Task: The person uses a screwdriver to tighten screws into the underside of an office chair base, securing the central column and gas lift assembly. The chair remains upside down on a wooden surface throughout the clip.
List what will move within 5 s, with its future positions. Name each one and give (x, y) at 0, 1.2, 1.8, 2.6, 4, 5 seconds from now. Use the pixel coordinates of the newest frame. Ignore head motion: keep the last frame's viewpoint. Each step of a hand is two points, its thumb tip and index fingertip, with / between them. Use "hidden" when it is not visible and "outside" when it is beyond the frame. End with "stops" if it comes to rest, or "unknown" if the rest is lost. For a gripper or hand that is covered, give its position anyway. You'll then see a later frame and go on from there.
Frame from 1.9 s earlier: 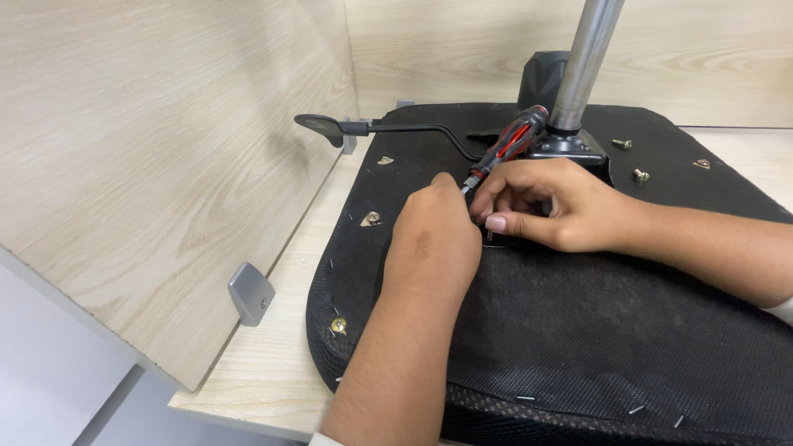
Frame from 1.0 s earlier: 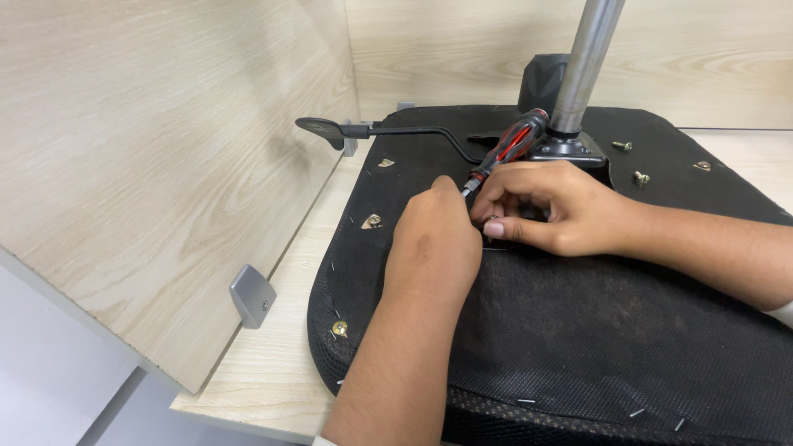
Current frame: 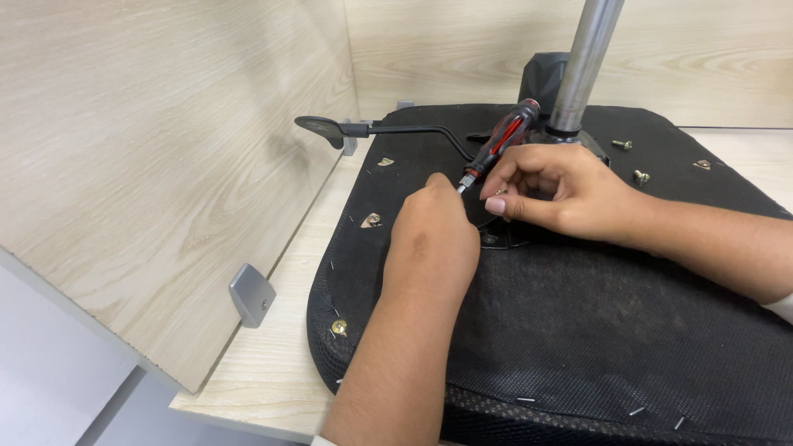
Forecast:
red and black screwdriver: (475, 171) (503, 143) (706, 117) (718, 123) (733, 127) (738, 128)
brass-coloured screw: (504, 206) (639, 203) hidden hidden hidden hidden
left hand: (449, 222)/(445, 208) (491, 183)/(495, 192) (693, 165)/(683, 162) (714, 179)/(705, 169) (750, 159)/(720, 138) (765, 168)/(731, 140)
right hand: (493, 207)/(487, 198) (622, 192)/(624, 184) (651, 177)/(630, 166) (688, 223)/(656, 193) (676, 222)/(677, 202) (681, 222)/(677, 210)

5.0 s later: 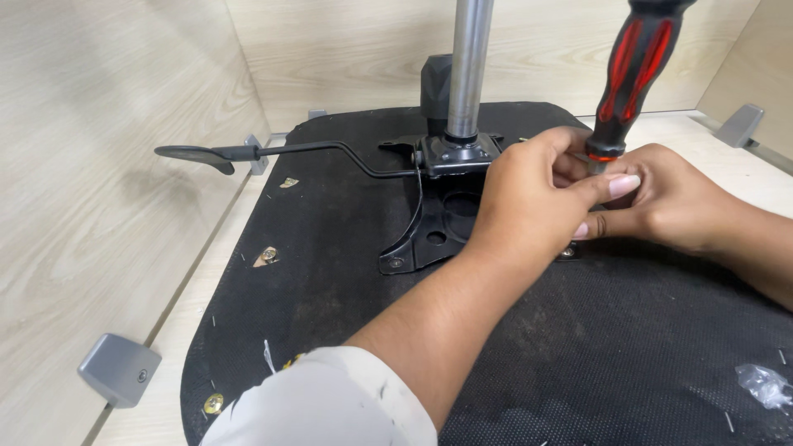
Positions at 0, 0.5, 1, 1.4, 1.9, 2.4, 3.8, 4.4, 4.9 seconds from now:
red and black screwdriver: (610, 136) (588, 132) (603, 131) (599, 131) (615, 131) (602, 130) (606, 129) (600, 123) (608, 121)
left hand: (632, 179)/(604, 149) (599, 178)/(602, 144) (616, 178)/(593, 164) (627, 184)/(573, 161) (605, 182)/(592, 145) (607, 185)/(586, 136) (612, 190)/(585, 158) (606, 180)/(582, 152) (606, 176)/(590, 149)
right hand: (576, 231)/(573, 218) (569, 229)/(567, 214) (578, 228)/(570, 216) (580, 226)/(576, 219) (578, 224)/(571, 210) (573, 224)/(567, 201) (586, 216)/(568, 188) (585, 207)/(564, 187) (589, 203)/(572, 191)

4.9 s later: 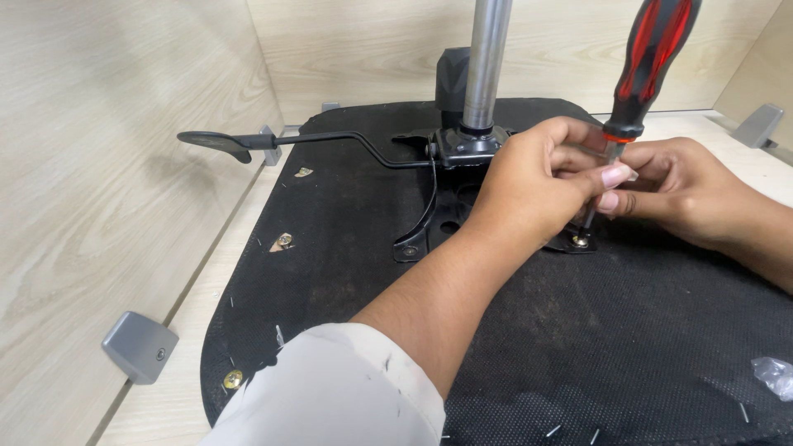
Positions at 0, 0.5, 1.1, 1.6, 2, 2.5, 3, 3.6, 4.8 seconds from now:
red and black screwdriver: (627, 119) (643, 128) (639, 126) (629, 119) (617, 118) (616, 119) (625, 117) stops
left hand: (625, 172)/(608, 145) (642, 185)/(620, 151) (635, 181)/(609, 161) (626, 175)/(611, 159) (627, 179)/(597, 160) (619, 175)/(599, 156) (626, 175)/(612, 163) (628, 173)/(623, 147) (635, 177)/(625, 147)
right hand: (604, 201)/(587, 189) (603, 217)/(608, 207) (603, 216)/(596, 203) (605, 204)/(588, 200) (598, 213)/(593, 201) (597, 215)/(587, 204) (601, 206)/(588, 205) (601, 211)/(584, 199) (605, 210)/(594, 198)

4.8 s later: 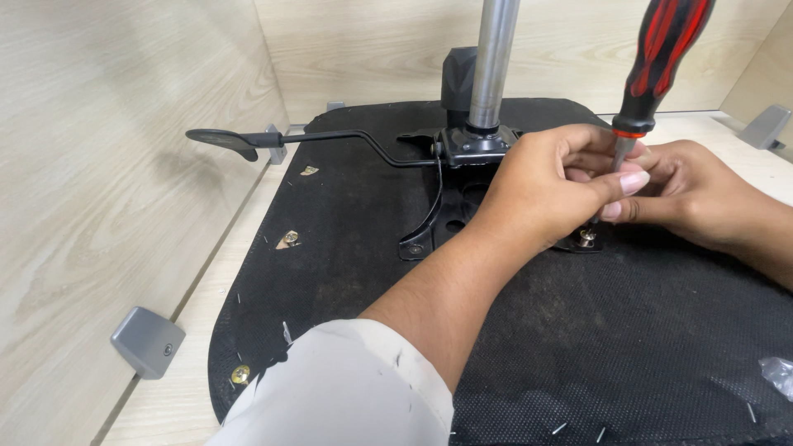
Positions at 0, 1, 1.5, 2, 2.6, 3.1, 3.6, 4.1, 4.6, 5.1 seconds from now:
red and black screwdriver: (637, 113) (624, 110) (641, 115) (644, 112) (640, 112) (638, 104) (629, 109) (636, 109) (624, 110) (597, 89)
left hand: (644, 176)/(634, 145) (633, 165)/(636, 152) (648, 179)/(626, 157) (638, 175)/(619, 154) (633, 173)/(619, 153) (634, 161)/(628, 148) (649, 167)/(622, 149) (640, 166)/(620, 145) (638, 167)/(606, 150) (624, 117)/(612, 137)
right hand: (612, 209)/(601, 198) (609, 202)/(593, 203) (610, 213)/(602, 202) (606, 216)/(591, 202) (609, 216)/(593, 201) (612, 203)/(591, 193) (602, 221)/(587, 205) (608, 215)/(588, 205) (603, 218)/(585, 206) (588, 254)/(583, 226)

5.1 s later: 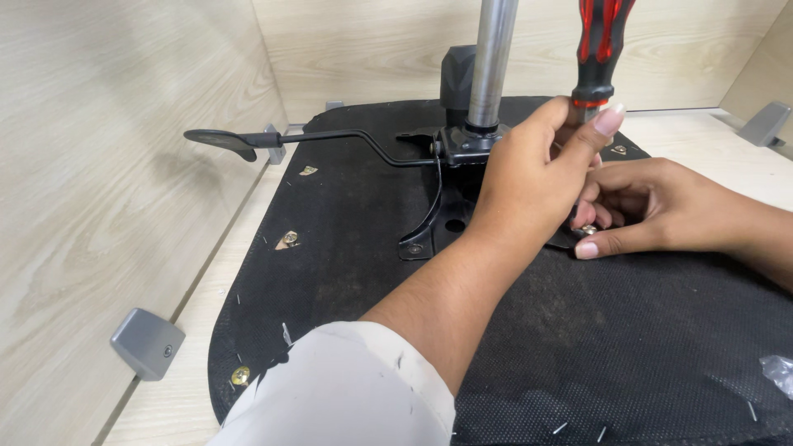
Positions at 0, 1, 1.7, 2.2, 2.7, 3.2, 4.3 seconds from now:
red and black screwdriver: (593, 87) (593, 91) (594, 90) (595, 91) (599, 92) (606, 97) (641, 121)
left hand: (620, 114)/(608, 135) (617, 119)/(604, 142) (617, 118)/(600, 151) (618, 119)/(601, 147) (621, 117)/(602, 149) (628, 126)/(606, 152) (643, 152)/(621, 129)

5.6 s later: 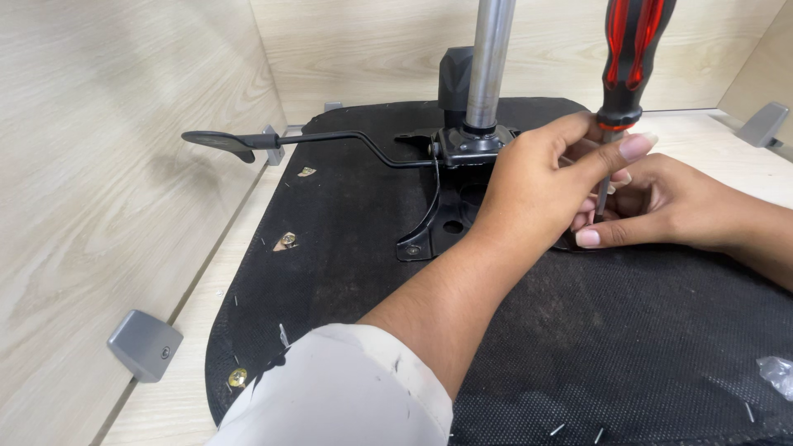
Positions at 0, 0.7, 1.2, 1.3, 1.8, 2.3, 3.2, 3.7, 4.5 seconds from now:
red and black screwdriver: (622, 105) (602, 101) (639, 104) (633, 103) (626, 101) (640, 103) (615, 98) (623, 92) (611, 98)
left hand: (648, 144)/(625, 151) (638, 140)/(611, 140) (645, 145)/(636, 137) (643, 143)/(633, 138) (635, 153)/(631, 128) (642, 171)/(619, 149) (630, 163)/(599, 148) (620, 153)/(611, 139) (621, 144)/(617, 158)
right hand: (583, 237)/(585, 216) (586, 224)/(588, 208) (584, 235)/(583, 211) (588, 240)/(590, 217) (588, 220)/(584, 202) (596, 224)/(585, 216) (590, 217)/(580, 205) (592, 208)/(581, 199) (599, 209)/(589, 204)

